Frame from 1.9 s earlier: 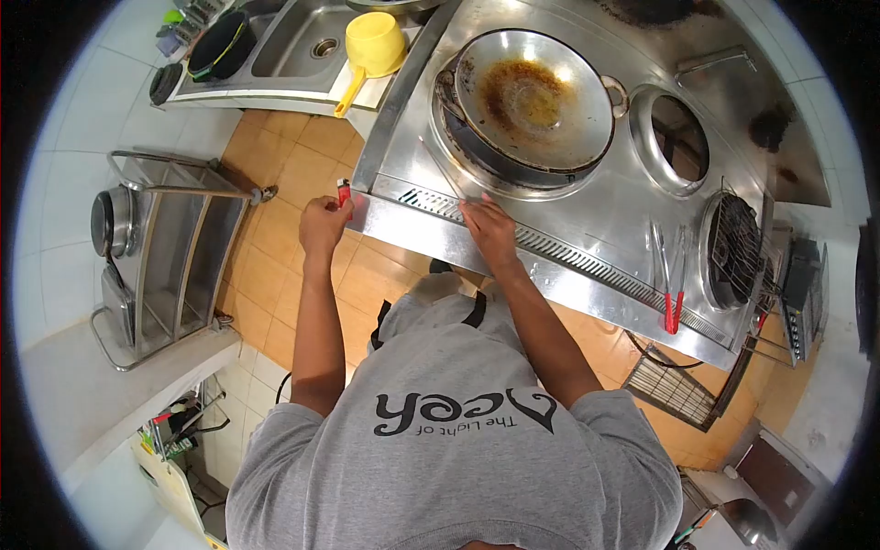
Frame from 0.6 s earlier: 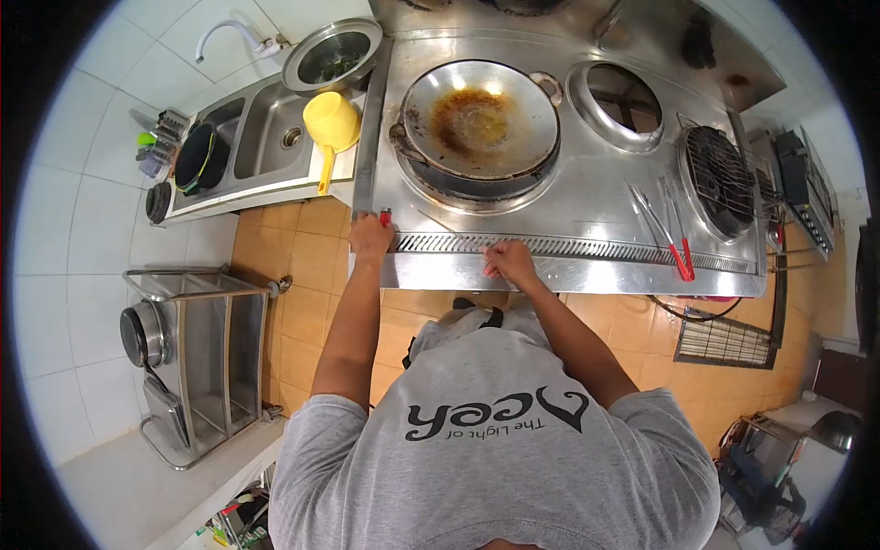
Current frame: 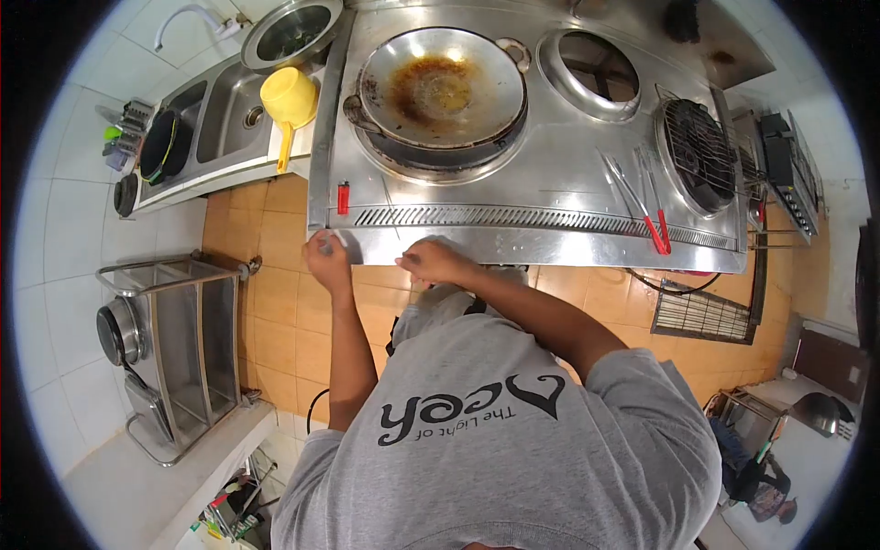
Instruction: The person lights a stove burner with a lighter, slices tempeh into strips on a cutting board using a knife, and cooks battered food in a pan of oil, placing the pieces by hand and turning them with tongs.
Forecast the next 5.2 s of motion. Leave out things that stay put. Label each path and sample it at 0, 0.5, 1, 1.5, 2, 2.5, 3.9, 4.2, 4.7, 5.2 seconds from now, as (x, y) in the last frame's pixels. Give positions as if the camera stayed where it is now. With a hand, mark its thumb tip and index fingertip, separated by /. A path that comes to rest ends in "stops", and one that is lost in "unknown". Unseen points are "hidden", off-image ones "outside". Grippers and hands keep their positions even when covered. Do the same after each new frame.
metal tongs with red handles: (639, 203) (639, 203) (636, 200) (631, 180) (563, 100) (501, 96) (486, 104) (467, 116) (445, 118) (441, 114)
left hand: (330, 236)/(324, 233) (347, 322)/(352, 324) (514, 288)/(511, 289) (503, 303)/(500, 303) (436, 314)/(438, 312) (415, 346)/(417, 338) (461, 331)/(464, 326) (455, 337)/(458, 332) (447, 329)/(450, 325) (449, 333)/(452, 328)
right hand: (397, 262)/(407, 267) (553, 250)/(554, 245) (653, 248)/(666, 224) (661, 216)/(666, 203) (613, 158)/(627, 130) (537, 139)/(545, 118) (559, 116)/(555, 105) (547, 128)/(544, 120) (530, 128)/(528, 118) (520, 131)/(521, 121)

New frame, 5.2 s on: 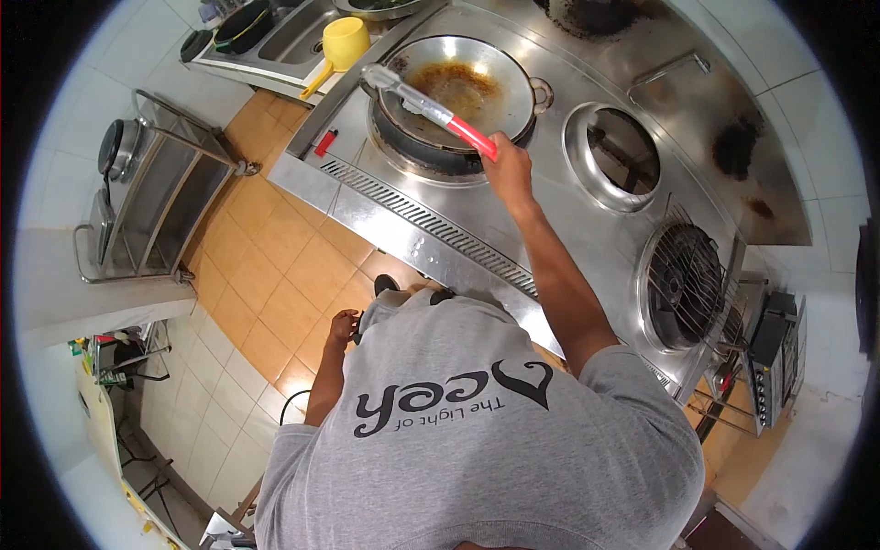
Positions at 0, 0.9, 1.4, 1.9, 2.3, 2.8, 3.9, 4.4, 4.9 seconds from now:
metal tongs with red handles: (432, 110) outside (445, 113) (449, 111) (463, 116) (493, 108) (496, 101) (507, 132) (480, 120)
left hand: (352, 312)/(357, 309) (341, 349)/(345, 343) (325, 309)/(332, 306) (334, 318)/(340, 309) (349, 339)/(354, 330) (362, 326)/(365, 320) (351, 311)/(356, 305) (346, 308)/(351, 302) (346, 296)/(352, 289)
right hand: (483, 151)/(489, 143) (359, 2)/outside (516, 147)/(525, 148) (521, 159)/(527, 160) (533, 159)/(539, 161) (543, 144)/(543, 143) (547, 141)/(550, 137) (581, 149)/(583, 148) (551, 153)/(555, 148)

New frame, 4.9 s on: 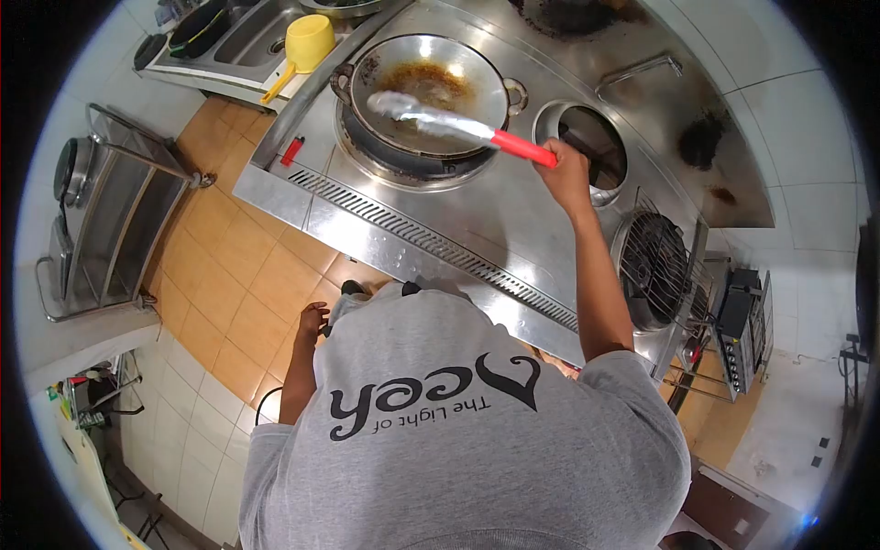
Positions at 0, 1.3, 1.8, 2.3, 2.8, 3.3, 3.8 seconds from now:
metal tongs with red handles: (465, 126) (449, 140) (476, 129) (484, 130) (487, 145) (475, 138) (482, 141)
left hand: (320, 310)/(326, 301) (339, 274)/(343, 287) (439, 226)/(434, 241) (398, 204)/(402, 210) (450, 230)/(450, 235) (654, 371)/(622, 317) (403, 232)/(403, 235)
right hand: (537, 159)/(540, 155) (510, 179)/(515, 180) (521, 172)/(524, 169) (532, 173)/(533, 170) (535, 181)/(538, 180) (525, 176)/(530, 171) (531, 179)/(534, 175)

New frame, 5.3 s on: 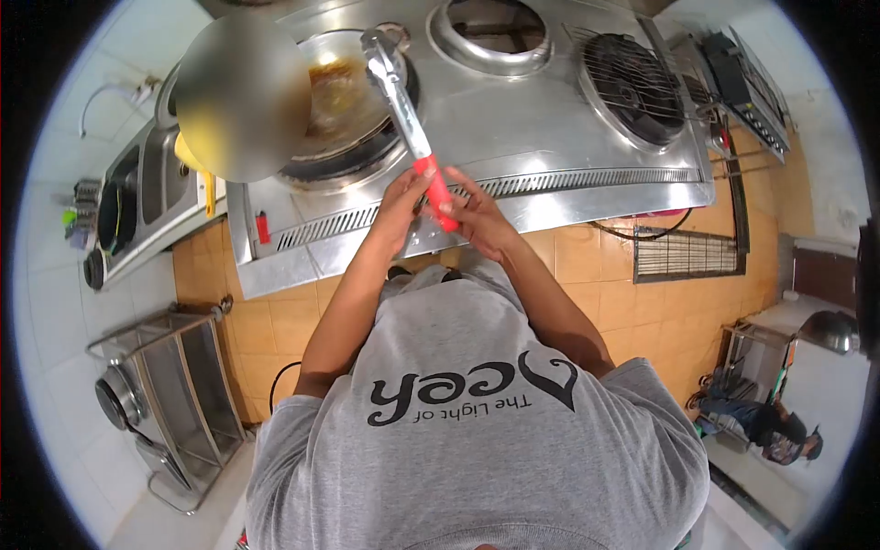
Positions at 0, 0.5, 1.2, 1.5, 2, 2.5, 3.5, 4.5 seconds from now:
metal tongs with red handles: (411, 131) (487, 142) (515, 116) (521, 121) (521, 122) (536, 124) stops
left hand: (429, 170)/(439, 170) (513, 166)/(513, 170) (436, 209)/(437, 208) (457, 200)/(461, 197) (445, 270)/(449, 263) (440, 338)/(443, 330) (571, 368)/(569, 360) (513, 517)/(511, 509)
right hand: (443, 203)/(447, 169) (532, 192)/(527, 174) (571, 135)/(571, 120) (571, 142)/(565, 118) (556, 144)/(555, 122) (523, 312)/(524, 314) (614, 328)/(609, 328) (528, 405)/(525, 403)

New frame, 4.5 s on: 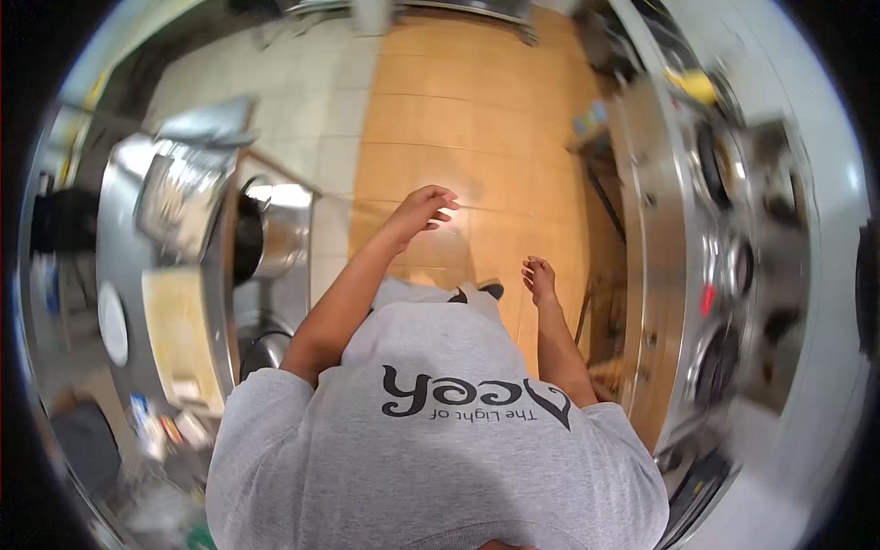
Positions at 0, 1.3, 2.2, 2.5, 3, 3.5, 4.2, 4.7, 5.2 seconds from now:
white tempeh block: hidden (178, 388) (165, 345) (169, 338) stops
kitchen knife: hidden (208, 155) (208, 155) (207, 148) (174, 203) (155, 335) (159, 334) (161, 330) (161, 327)
left hand: (449, 197)/(453, 201) (185, 384)/(180, 401) (171, 339)/(157, 340) (177, 332)/(158, 332) (183, 343)/(164, 340) (178, 340)/(167, 339) stops
right hand: (529, 260)/(527, 258) (148, 354)/(141, 358) (236, 138)/(229, 122) (240, 136)/(227, 126) (220, 215)/(220, 200) (198, 328)/(174, 320) stops

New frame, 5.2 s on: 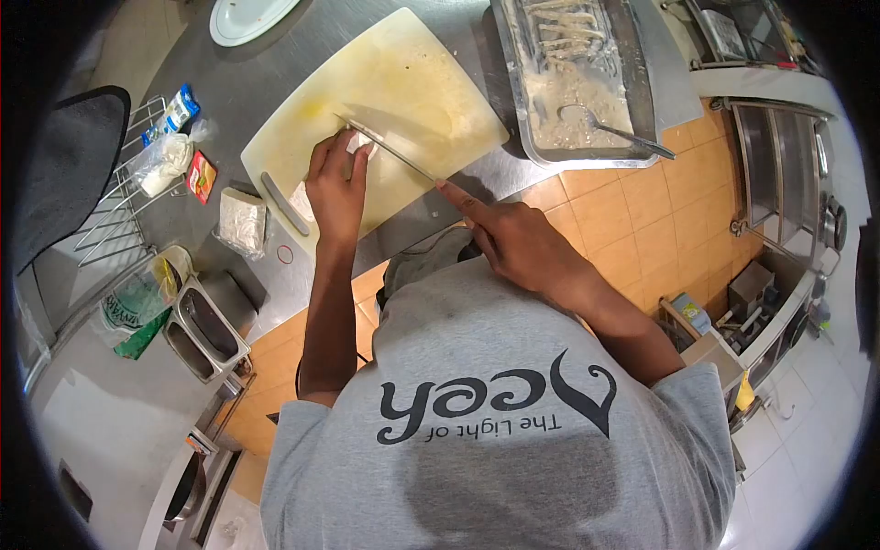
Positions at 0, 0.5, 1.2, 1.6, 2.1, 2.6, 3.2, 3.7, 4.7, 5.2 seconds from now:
kitchen knife: (418, 168) (410, 161) (421, 173) (408, 190) (404, 191) (403, 185) (397, 169) (411, 176) (381, 187) (382, 183)
left hand: (365, 149)/(354, 131) (364, 151)/(353, 134) (362, 153)/(347, 139) (361, 157)/(345, 141) (358, 159)/(344, 142) stops
right hand: (473, 228)/(447, 178) (466, 218)/(437, 173) (477, 224)/(453, 183) (472, 245)/(446, 200) (473, 249)/(444, 201) (471, 246)/(441, 197) (459, 224)/(433, 181) (474, 228)/(448, 188) (460, 244)/(414, 193) (458, 241)/(415, 192)

